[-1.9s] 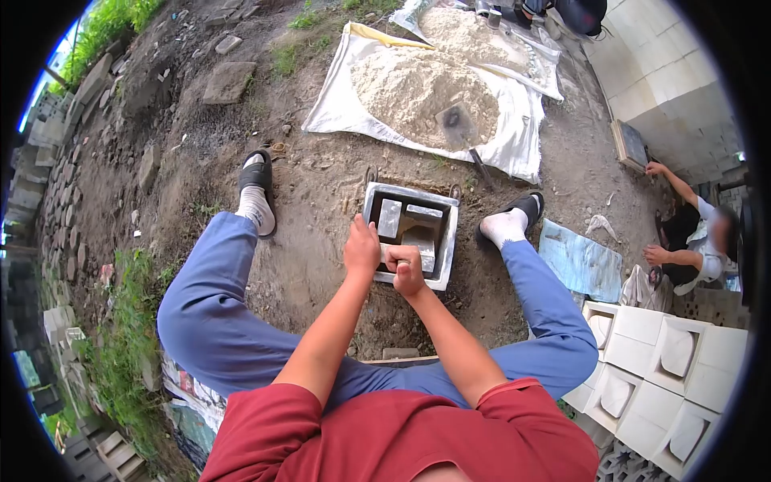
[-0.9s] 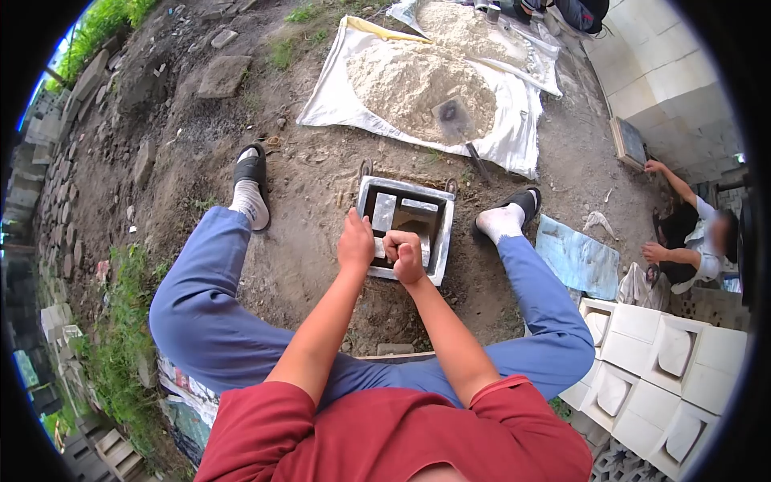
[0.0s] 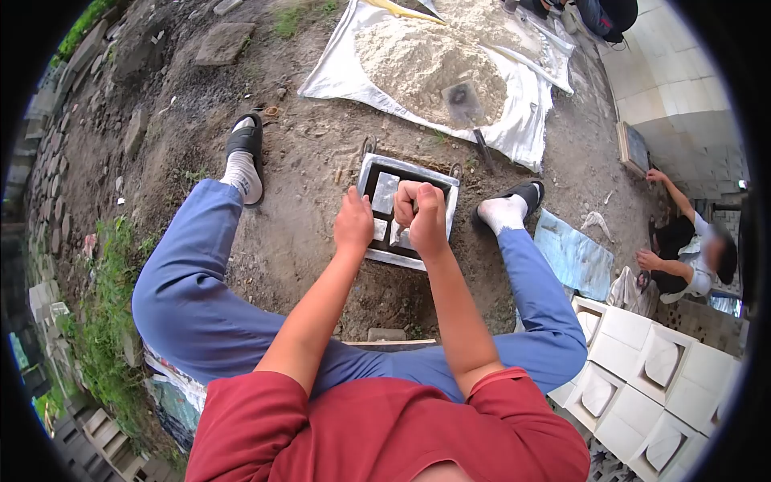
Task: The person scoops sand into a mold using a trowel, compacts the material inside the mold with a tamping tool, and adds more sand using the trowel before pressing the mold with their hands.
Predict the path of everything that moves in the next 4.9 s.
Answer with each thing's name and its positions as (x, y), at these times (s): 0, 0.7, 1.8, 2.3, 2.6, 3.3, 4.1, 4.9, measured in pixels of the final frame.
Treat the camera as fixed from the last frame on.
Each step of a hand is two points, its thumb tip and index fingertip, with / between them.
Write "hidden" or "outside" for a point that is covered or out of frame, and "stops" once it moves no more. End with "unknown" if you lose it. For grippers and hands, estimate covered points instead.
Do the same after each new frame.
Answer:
metal tamping tool with flat square head: (396, 234) hidden hidden hidden hidden (415, 240) (388, 244) hidden
left hand: (368, 197)/(354, 189) (366, 198)/(354, 190) (370, 200)/(356, 192) (368, 198)/(354, 190) (370, 197)/(355, 189) (355, 189)/(354, 187) (344, 187)/(357, 187) (337, 186)/(359, 186)
right hand: (427, 180)/(414, 216) (378, 192)/(382, 218) (429, 208)/(411, 232) (415, 225)/(402, 239) (435, 217)/(416, 234) (467, 242)/(432, 254) (382, 246)/(392, 252) (375, 232)/(379, 246)

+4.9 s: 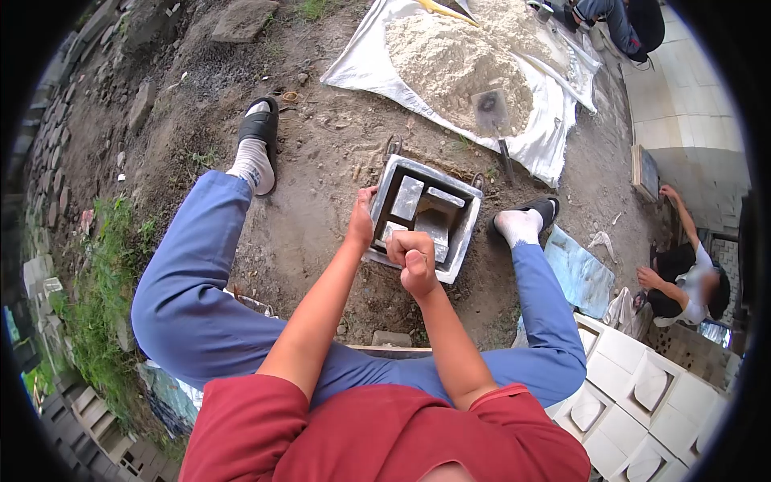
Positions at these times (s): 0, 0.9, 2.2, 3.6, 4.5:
metal tamping tool with flat square head: hidden hidden hidden (426, 268) (509, 253)
right hand: (412, 253)/(407, 261) (402, 264)/(401, 267) (419, 228)/(410, 245) (423, 272)/(420, 270) (584, 249)/(552, 249)

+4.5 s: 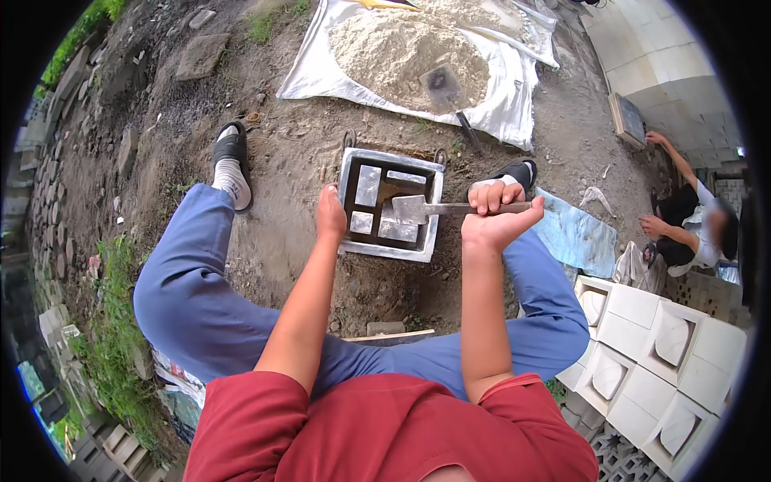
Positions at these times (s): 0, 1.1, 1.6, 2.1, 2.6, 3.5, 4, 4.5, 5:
metal trowel with square blade and dark handle: (451, 100) (451, 100) (449, 97) (448, 104) (432, 112) (423, 94) (433, 94) (435, 91) (444, 94)
metal tamping tool with flat square head: (448, 208) (412, 114) (410, 124) stops
left hand: (329, 188)/(337, 185) (352, 136)/(345, 137) (354, 136)/(343, 139) (384, 149)/(370, 130) (386, 152)/(372, 138) (388, 154)/(369, 144) (379, 147)/(366, 143) (373, 143)/(358, 135) (371, 142)/(359, 137)
right hand: (544, 192)/(506, 200) (468, 113)/(460, 115) (465, 127)/(472, 123) (464, 125)/(469, 111) (441, 126)/(447, 114) (423, 97)/(426, 106) (437, 112)/(440, 119) (440, 103)/(444, 109) (450, 118)/(452, 121)

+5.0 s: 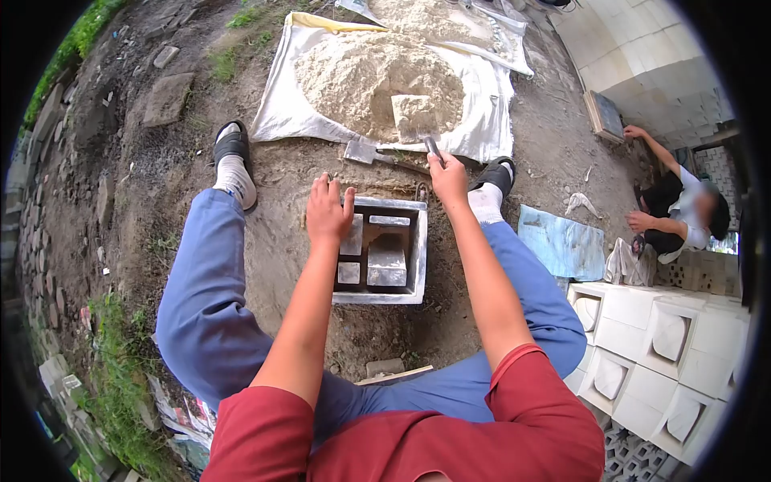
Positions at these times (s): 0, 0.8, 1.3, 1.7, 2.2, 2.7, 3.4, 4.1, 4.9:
metal trowel with square blade and dark handle: (420, 125) (402, 283) (393, 274) (389, 266) (394, 272) (400, 272) (392, 256) (376, 229) (424, 159)
left hand: (350, 189)/(336, 183) (346, 190)/(336, 189) (344, 190)/(335, 191) (345, 189)/(335, 191) (345, 190)/(336, 189) (344, 189)/(335, 191) (342, 189)/(336, 188) (331, 189)/(334, 184) (342, 188)/(326, 180)
right hand: (429, 153)/(431, 155) (424, 322)/(423, 310) (414, 302)/(409, 300) (409, 297)/(402, 278) (413, 313)/(414, 292) (423, 319)/(423, 295) (408, 292)/(403, 275) (406, 206)/(407, 217) (447, 179)/(442, 166)

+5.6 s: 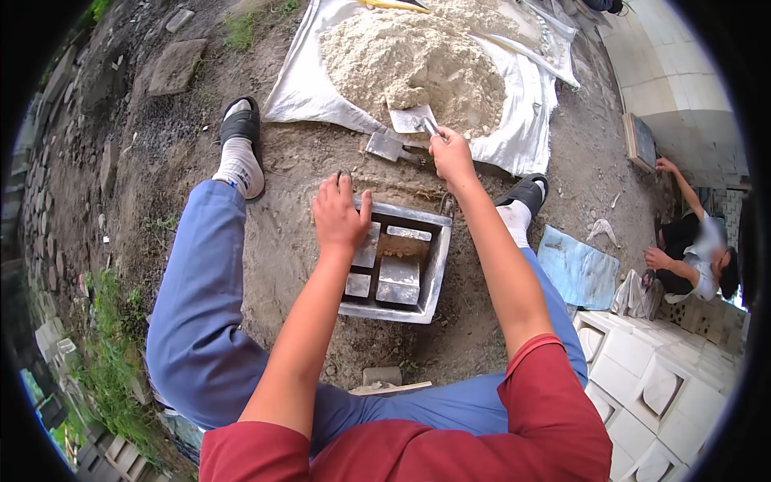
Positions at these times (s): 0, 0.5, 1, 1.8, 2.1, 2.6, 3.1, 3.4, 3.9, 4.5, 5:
metal trowel with square blade and dark handle: (417, 119) (443, 133) (478, 224) (473, 291) (470, 291) (466, 301) (459, 323) (458, 325) (462, 316) (426, 318) (416, 295)
left hand: (365, 192)/(345, 177) (365, 192)/(346, 179) (366, 193)/(345, 181) (362, 194)/(342, 187) (362, 194)/(343, 187) (361, 194)/(343, 187) (363, 194)/(343, 186) (363, 193)/(344, 185) (362, 193)/(344, 186) (351, 190)/(344, 181) (347, 192)/(345, 180)
right hand: (432, 135)/(428, 130) (466, 166)/(461, 152) (524, 271)/(519, 246) (521, 319)/(513, 298) (517, 313)/(507, 292) (516, 320)/(505, 298) (500, 350)/(493, 329) (494, 354)/(489, 331) (494, 347)/(490, 325) (483, 335)/(470, 326) (470, 312)/(456, 305)

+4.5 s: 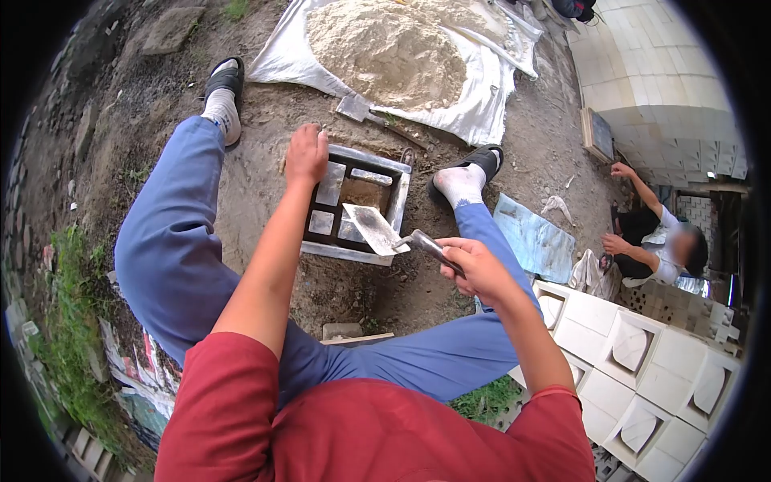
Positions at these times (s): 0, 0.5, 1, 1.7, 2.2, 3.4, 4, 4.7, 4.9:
metal trowel with square blade and dark handle: (389, 236) (379, 221) (385, 218) (414, 209) (406, 138) (400, 106) (383, 280) (367, 290) (363, 283)
left hand: (323, 132)/(317, 127) (319, 133)/(318, 127) (319, 134)/(317, 127) (336, 152)/(331, 134) (329, 146)/(316, 130) (324, 147)/(318, 128) (323, 150)/(325, 138) stops
right hand: (445, 250)/(431, 247) (431, 236)/(417, 233) (425, 242)/(413, 242) (450, 252)/(439, 239) (429, 162)/(425, 154) (420, 141)/(421, 130) (409, 331)/(412, 311) (388, 332)/(388, 317) (385, 327)/(386, 298)

